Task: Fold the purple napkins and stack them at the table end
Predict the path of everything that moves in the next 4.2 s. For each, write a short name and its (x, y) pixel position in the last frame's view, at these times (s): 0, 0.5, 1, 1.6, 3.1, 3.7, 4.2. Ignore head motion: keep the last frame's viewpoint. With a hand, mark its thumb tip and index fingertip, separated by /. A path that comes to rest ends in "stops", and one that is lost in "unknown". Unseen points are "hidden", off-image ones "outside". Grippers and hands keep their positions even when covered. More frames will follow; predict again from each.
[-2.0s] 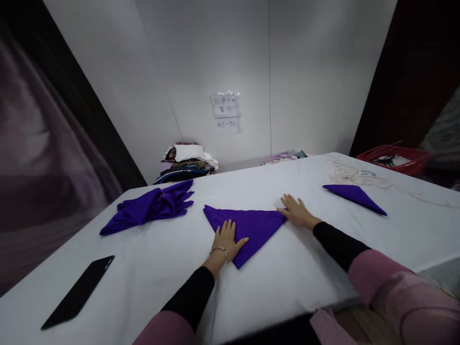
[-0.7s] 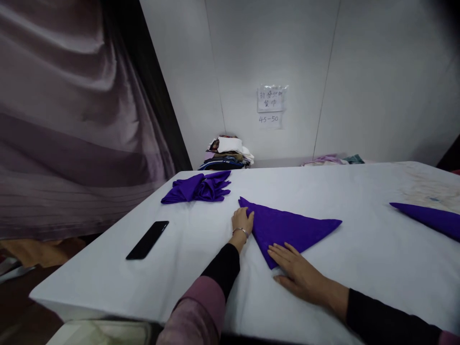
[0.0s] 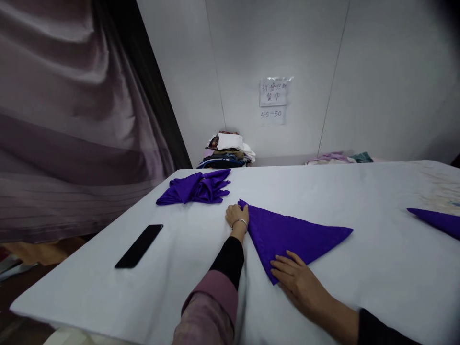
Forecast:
left hand: (246, 205)/(241, 208) (242, 209)/(240, 210) (241, 208)/(239, 211) (267, 221)/(259, 208) (272, 234)/(264, 219) (258, 216)/(247, 207) (246, 200)/(239, 194)
right hand: (279, 278)/(267, 273) (282, 286)/(270, 279) (289, 286)/(277, 285) (296, 292)/(279, 269) (263, 280)/(263, 244) (265, 291)/(262, 255) (265, 293)/(261, 255)

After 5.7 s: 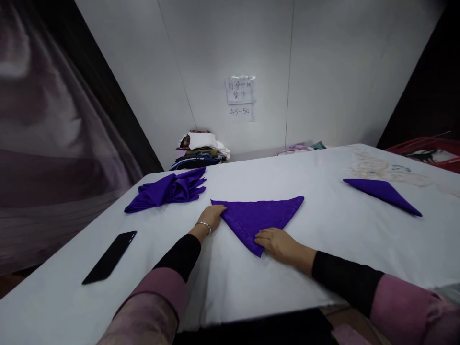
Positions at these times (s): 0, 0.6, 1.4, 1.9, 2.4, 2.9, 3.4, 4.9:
purple triangular folded napkin: (259, 218) (268, 216) (264, 216) stops
left hand: (220, 216)/(228, 208) (216, 212)/(216, 214) (237, 206)/(235, 198) (244, 213)/(237, 202) (243, 212)/(237, 202) unknown
right hand: (265, 246)/(252, 243) (273, 180)/(268, 182) (255, 205)/(254, 195) (261, 200)/(262, 191) (274, 233)/(269, 213) (327, 274)/(313, 244) (266, 212)/(267, 198) (321, 282)/(307, 253)

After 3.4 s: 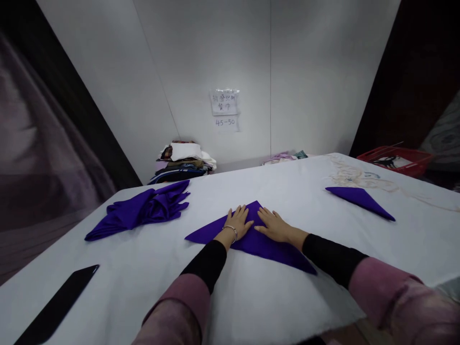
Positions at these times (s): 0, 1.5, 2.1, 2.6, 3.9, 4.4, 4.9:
purple triangular folded napkin: (253, 234) (253, 234) (253, 234) (253, 234) (236, 202) (241, 225) (243, 246)
left hand: (253, 221)/(248, 210) (203, 230)/(198, 221) (233, 239)/(227, 225) (232, 238)/(225, 224) (188, 205)/(188, 201) (190, 248)/(197, 250) (178, 283)/(194, 278)
right hand: (255, 228)/(255, 212) (316, 304)/(299, 271) (238, 251)/(235, 227) (239, 222)/(237, 211) (244, 174)/(242, 171) (268, 228)/(267, 234) (278, 261)/(280, 270)

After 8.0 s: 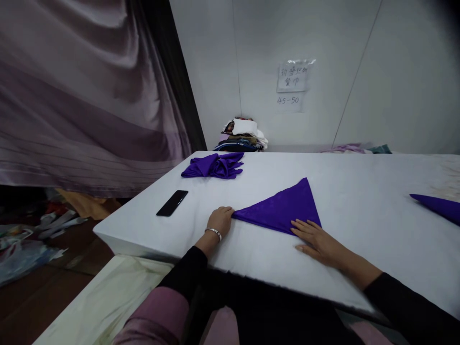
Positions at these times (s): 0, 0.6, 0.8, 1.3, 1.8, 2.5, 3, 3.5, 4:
left hand: (231, 215)/(238, 211) (258, 221)/(266, 218) (248, 220)/(255, 218) (246, 215)/(252, 207) unknown

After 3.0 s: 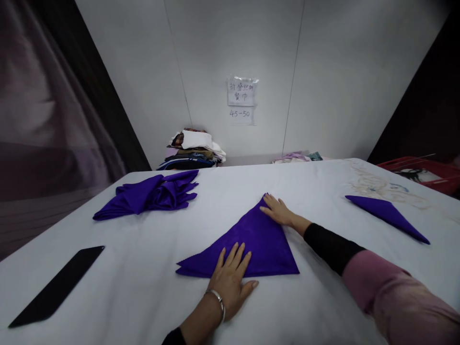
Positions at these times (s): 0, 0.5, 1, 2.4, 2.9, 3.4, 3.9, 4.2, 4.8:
left hand: (256, 283)/(252, 253) (259, 281)/(252, 252) (249, 282)/(243, 253) (209, 253)/(203, 258) (219, 226)/(216, 219) (249, 248)/(239, 229) (192, 244)/(201, 231) (193, 242)/(200, 236) (191, 244)/(198, 233)
right hand: (261, 209)/(263, 198) (273, 276)/(266, 244) (276, 298)/(263, 265) (270, 211)/(268, 196) (286, 217)/(287, 200) (246, 249)/(243, 230) (248, 253)/(243, 233) (248, 253)/(243, 233) unknown

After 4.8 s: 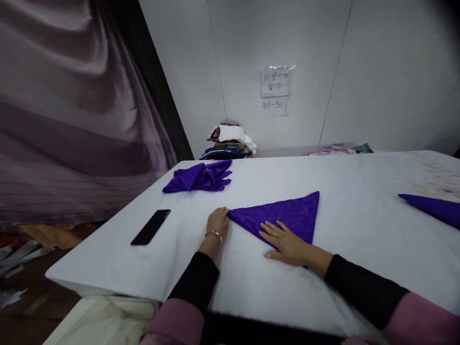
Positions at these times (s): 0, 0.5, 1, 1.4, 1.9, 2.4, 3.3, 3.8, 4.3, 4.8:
left hand: (227, 216)/(232, 210) (262, 220)/(256, 210) (234, 208)/(225, 202) (266, 220)/(260, 209) unknown

